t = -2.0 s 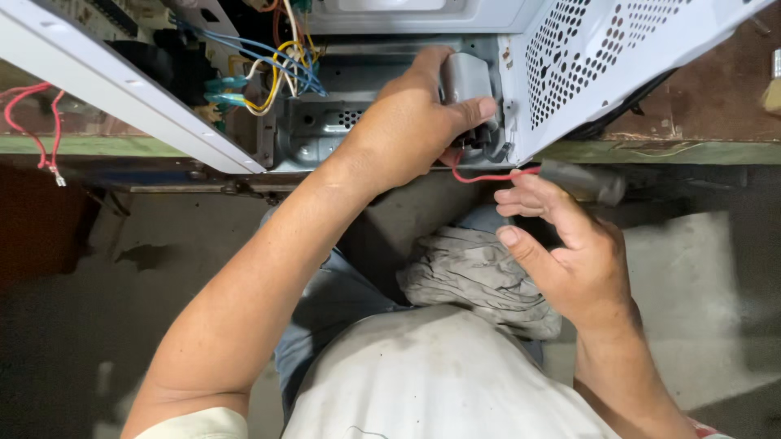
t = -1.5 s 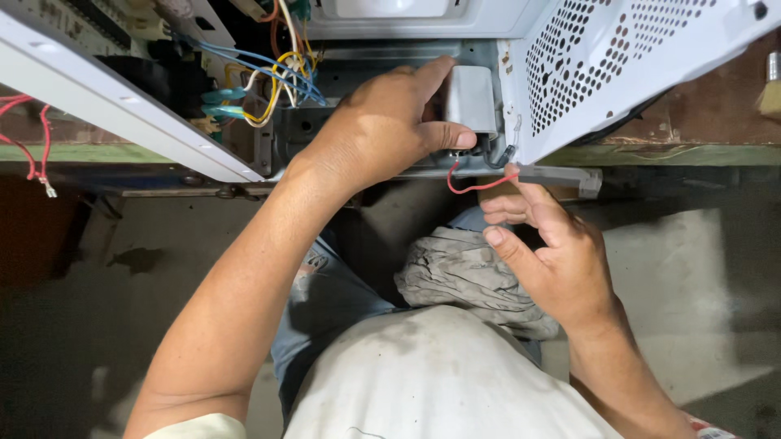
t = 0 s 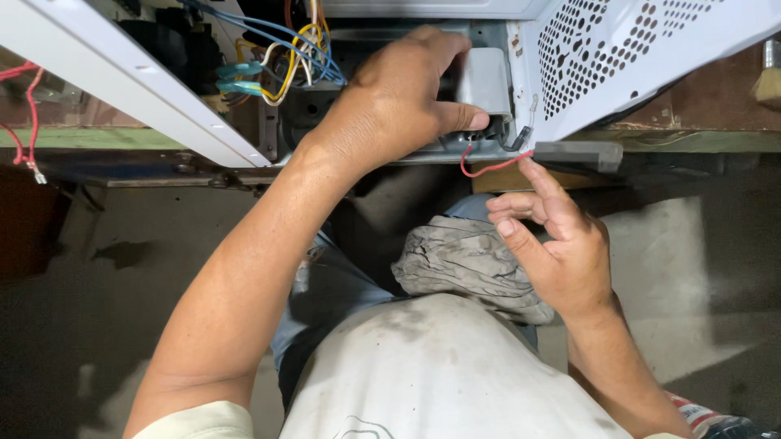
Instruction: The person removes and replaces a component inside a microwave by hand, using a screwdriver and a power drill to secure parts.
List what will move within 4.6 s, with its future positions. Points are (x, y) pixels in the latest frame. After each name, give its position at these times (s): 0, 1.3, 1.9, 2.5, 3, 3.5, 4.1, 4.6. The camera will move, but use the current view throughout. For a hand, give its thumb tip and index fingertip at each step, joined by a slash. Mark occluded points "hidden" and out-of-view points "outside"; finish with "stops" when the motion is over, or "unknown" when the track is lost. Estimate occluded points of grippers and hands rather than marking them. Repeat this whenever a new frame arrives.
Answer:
silver capacitor with red lead: (483, 85) (496, 195) (482, 82) (490, 86) (482, 84) (482, 84) (485, 83) (489, 89)
left hand: (481, 126)/(467, 57) (491, 267)/(477, 169) (488, 137)/(462, 61) (489, 139)/(464, 71) (443, 159)/(444, 136) (427, 124)/(433, 90) (482, 122)/(468, 47) (495, 128)/outside
right hand: (503, 222)/(525, 162) (479, 216)/(524, 147) (519, 212)/(474, 200) (521, 196)/(487, 174) (515, 197)/(485, 181) (512, 185)/(484, 179) (666, 103)/(685, 78) (708, 120)/(716, 131)

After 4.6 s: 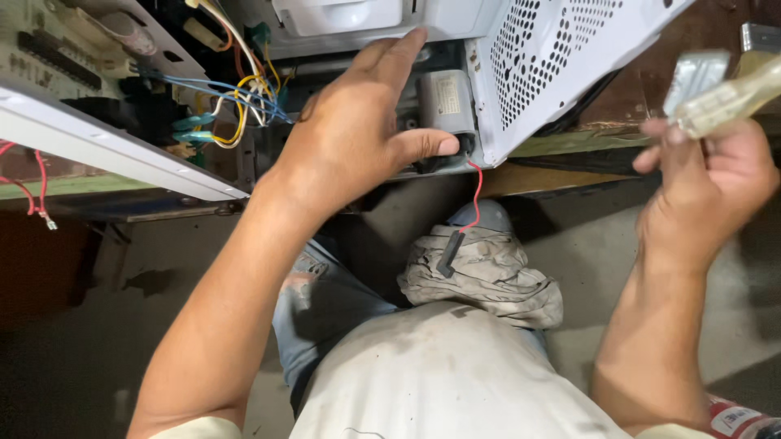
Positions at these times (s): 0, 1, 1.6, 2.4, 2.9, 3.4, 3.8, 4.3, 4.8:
silver capacitor with red lead: (447, 105) (447, 105) (447, 105) (445, 100) (439, 104) (433, 111) (421, 113) (415, 116) (434, 129)
curved metal mounting bracket: (696, 83) (488, 217) (438, 126) (450, 115) (440, 115) (444, 129) (425, 124) (413, 117) (433, 129)
left hand: (454, 145)/(416, 28) (479, 256)/(503, 194) (428, 169)/(421, 102) (409, 135)/(416, 115) (424, 154)/(433, 55) (417, 149)/(426, 76) (405, 145)/(411, 100) (411, 146)/(412, 82) (403, 159)/(451, 100)
right hand: (672, 117)/(685, 126) (530, 226)/(528, 242) (497, 211)/(476, 205) (467, 191)/(443, 194) (482, 189)/(454, 191) (466, 189)/(473, 129) (462, 150)/(460, 110) (459, 105)/(429, 107) (499, 205)/(435, 185)

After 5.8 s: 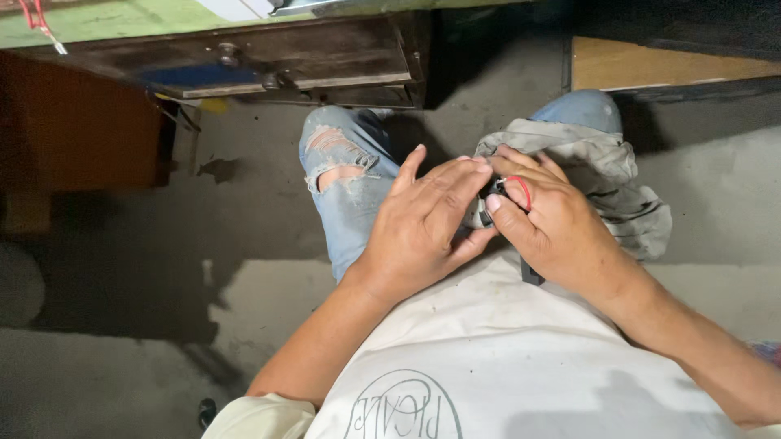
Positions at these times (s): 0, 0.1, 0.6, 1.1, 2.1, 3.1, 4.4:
silver capacitor with red lead: (486, 195) (490, 198) (481, 206) (473, 207) outside outside outside
left hand: (495, 223)/(484, 171) (498, 222)/(486, 177) (494, 230)/(473, 172) (489, 233)/(476, 170) outside outside outside
right hand: (494, 201)/(480, 186) (499, 198)/(487, 190) (491, 206)/(491, 225) (497, 212)/(512, 236) (631, 61)/outside (580, 132)/(551, 90) (569, 141)/(543, 99)

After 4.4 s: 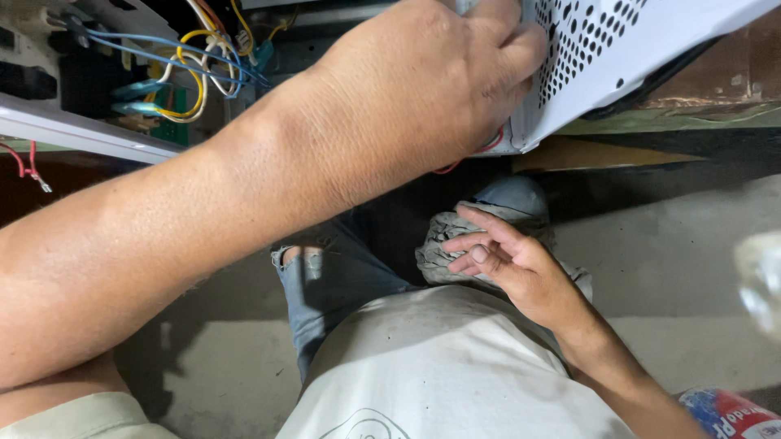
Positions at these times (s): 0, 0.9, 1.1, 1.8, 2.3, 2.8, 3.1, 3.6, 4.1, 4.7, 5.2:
silver capacitor with red lead: (494, 37) (430, 47) (430, 47) (426, 39) (423, 45) (410, 48) (430, 46) (428, 46) (434, 46) (432, 43) (438, 33)
curved metal mounting bracket: hidden (366, 90) (366, 90) (403, 78) (408, 79) (401, 75) (423, 71) (423, 69) (430, 68) (429, 66) (432, 56)
left hand: (470, 139)/(500, 85) (407, 185)/(378, 110) (436, 168)/(397, 103) (439, 154)/(406, 73) (391, 112)/(402, 68) (401, 83)/(408, 83) (424, 70)/(410, 56) (414, 74)/(409, 70) (419, 66)/(421, 65) (411, 75)/(407, 68) (404, 78)/(400, 87)
right hand: (475, 252)/(460, 211) (439, 188)/(436, 129) (431, 128)/(407, 66) (435, 91)/(432, 48) (442, 85)/(435, 33) (415, 106)/(405, 84) (425, 123)/(420, 115) (421, 117)/(428, 110) (425, 118)/(421, 102) (432, 120)/(429, 112) (430, 113)/(428, 101)

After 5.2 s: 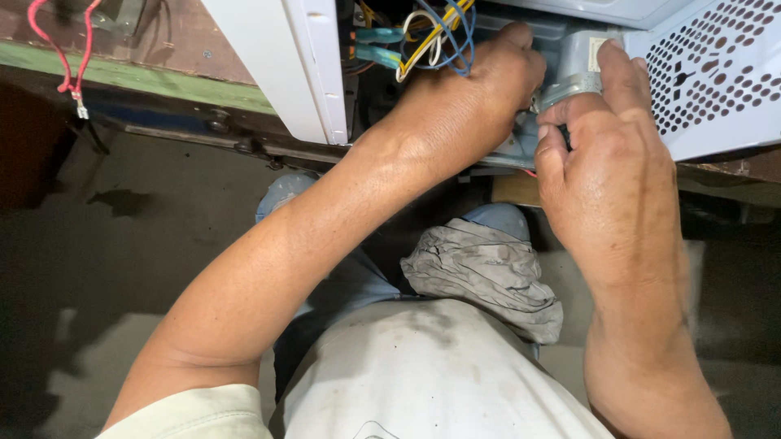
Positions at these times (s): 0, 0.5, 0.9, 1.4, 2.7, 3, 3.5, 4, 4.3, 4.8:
silver capacitor with red lead: (586, 67) (578, 69) (578, 71) (590, 77) (589, 90) (575, 80) (572, 78) (585, 85) (589, 79) (585, 84)
curved metal mounting bracket: (570, 85) (566, 87) (567, 93) (579, 98) (580, 105) (571, 96) (574, 95) (580, 100) stops
left hand: (514, 98)/(507, 105) (511, 93)/(503, 92) (507, 89)/(506, 86) (540, 117)/(571, 49) (543, 126)/(577, 46) (551, 115)/(556, 67) (548, 115)/(560, 61) (554, 117)/(586, 57) (552, 119)/(589, 52) (545, 120)/(575, 29)
right hand: (550, 135)/(551, 124) (550, 134)/(547, 122) (563, 143)/(543, 120) (645, 208)/(659, 160) (625, 174)/(639, 82) (614, 151)/(633, 69) (599, 195)/(642, 114) (661, 179)/(609, 155) (619, 173)/(595, 174) (591, 196)/(562, 155)

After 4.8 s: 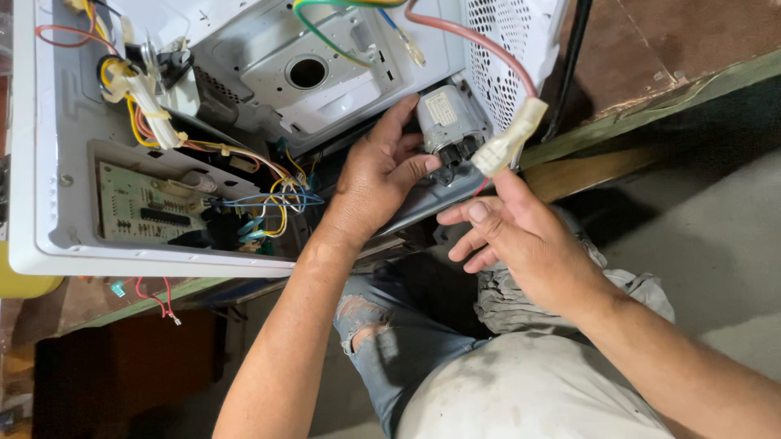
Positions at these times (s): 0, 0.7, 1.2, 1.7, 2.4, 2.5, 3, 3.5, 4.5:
silver capacitor with red lead: (449, 121) (425, 152) (423, 120) (410, 134) (408, 133) (411, 130) (423, 121) (432, 116) (434, 124)
curved metal mounting bracket: (455, 132) hidden hidden hidden hidden hidden (434, 166) (443, 161) (439, 144)
left hand: (437, 161)/(417, 95) (442, 157)/(432, 110) (445, 149)/(417, 130) (394, 187)/(407, 178) (402, 188)/(407, 177) (398, 188)/(416, 174) (425, 180)/(420, 185) (426, 181)/(423, 171) (428, 186)/(421, 187)
right hand: (473, 205)/(461, 178) (453, 171)/(408, 124) (461, 162)/(443, 141) (446, 161)/(411, 153) (439, 159)/(410, 155) (450, 158)/(407, 158) (458, 155)/(449, 154) (490, 139)/(448, 146) (479, 160)/(443, 130)

